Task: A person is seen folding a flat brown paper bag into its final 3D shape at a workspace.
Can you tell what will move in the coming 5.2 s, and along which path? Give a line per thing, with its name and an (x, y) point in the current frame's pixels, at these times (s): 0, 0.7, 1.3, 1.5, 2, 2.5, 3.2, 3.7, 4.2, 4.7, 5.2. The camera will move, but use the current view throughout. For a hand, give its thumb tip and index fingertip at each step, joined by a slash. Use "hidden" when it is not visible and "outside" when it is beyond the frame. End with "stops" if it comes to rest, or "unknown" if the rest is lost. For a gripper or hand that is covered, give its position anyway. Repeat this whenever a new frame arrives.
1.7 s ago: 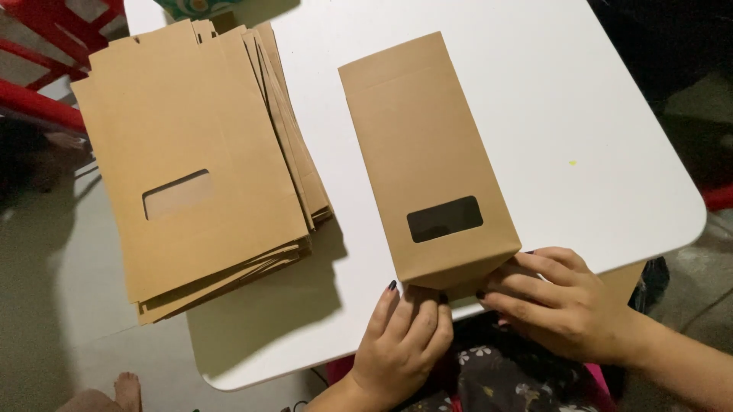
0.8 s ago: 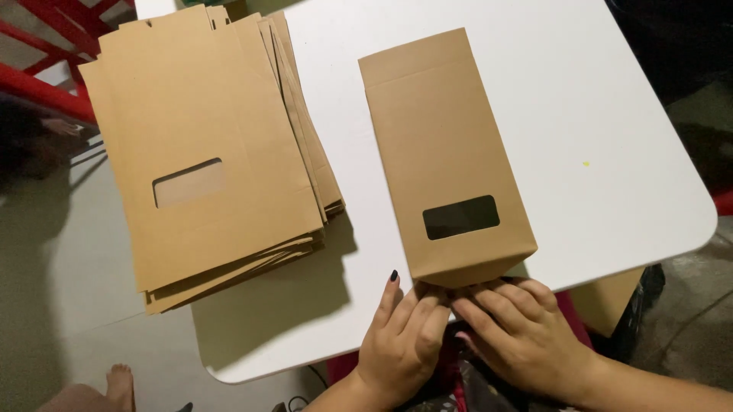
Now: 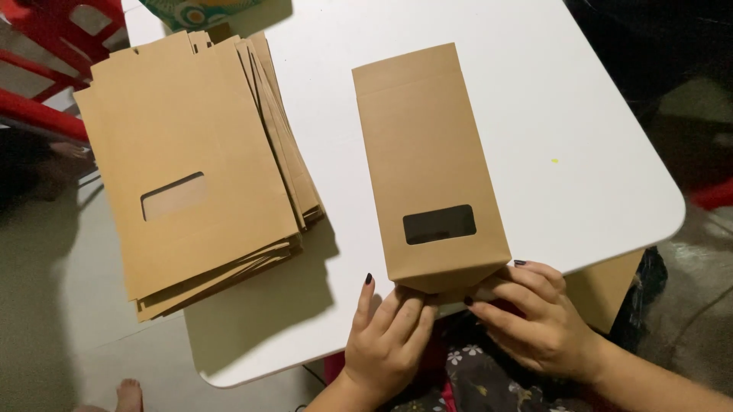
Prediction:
brown paper box with a window: (431, 169) (452, 159) (404, 193) (405, 188) (399, 175) (417, 195) (429, 196) (420, 195) (421, 184) (418, 184) (415, 180)
left hand: (428, 316)/(433, 309) (482, 349)/(490, 328) (415, 299)/(386, 254) (424, 279)/(415, 234) (410, 266)/(408, 231) (419, 324)/(410, 310) (404, 323)/(412, 315) (421, 326)/(427, 315) (432, 280)/(432, 244) (405, 272)/(433, 244) (401, 264)/(431, 245)
right hand: (487, 324)/(475, 304) (537, 264)/(551, 258) (459, 342)/(456, 332) (475, 306)/(479, 282) (477, 283)/(477, 253) (447, 324)/(451, 305) (490, 323)/(489, 296) (493, 323)/(486, 305) (475, 269)/(468, 249) (465, 264)/(465, 251) (473, 249)/(476, 246)

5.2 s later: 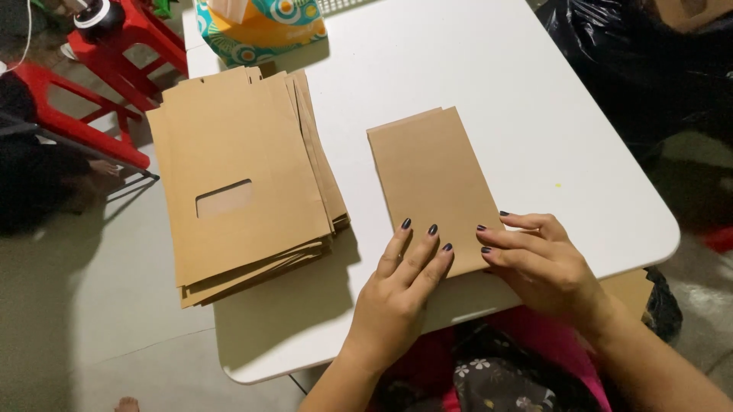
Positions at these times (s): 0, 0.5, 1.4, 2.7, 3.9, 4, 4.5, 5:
brown paper box with a window: (435, 196) (437, 197) (443, 208) (459, 215) (476, 221) (478, 221) (475, 224) (471, 225)
left hand: (420, 270)/(448, 253) (420, 287)/(444, 258) (478, 301)/(485, 280) (437, 342)/(439, 264) (474, 324)/(500, 304) (453, 340)/(502, 310) (486, 333)/(497, 313) (469, 319)/(480, 314)
right hand: (486, 260)/(489, 256) (487, 264)/(486, 254) (498, 300)/(505, 278) (531, 299)/(523, 272) (521, 333)/(514, 305) (510, 321)/(511, 310) (507, 341)/(514, 328) (496, 339)/(505, 337)

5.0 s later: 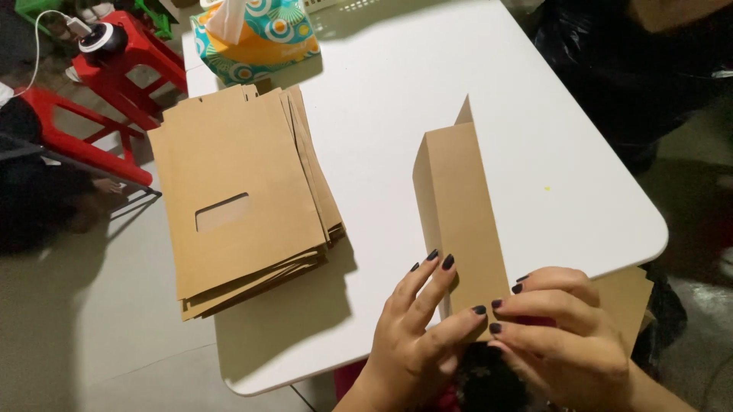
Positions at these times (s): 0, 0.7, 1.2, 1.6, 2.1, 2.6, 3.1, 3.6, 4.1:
brown paper box with a window: (462, 229) (463, 230) (490, 230) (500, 234) (526, 246) (490, 269) (529, 278) (503, 285) (492, 286)
left hand: (464, 321)/(474, 315) (473, 333)/(427, 261) (478, 318)/(481, 273) (480, 321)/(492, 282) (494, 317)/(503, 304) (510, 345)/(476, 285) outside/(486, 293) outside/(493, 336) outside/(477, 340)
right hand: (490, 339)/(499, 336) (511, 349)/(516, 327) (557, 313)/(565, 281) (578, 344)/(569, 273) (573, 369)/(591, 290) (534, 404)/(531, 339) (586, 346)/(582, 290) outside/(561, 317) (538, 399)/(541, 346)

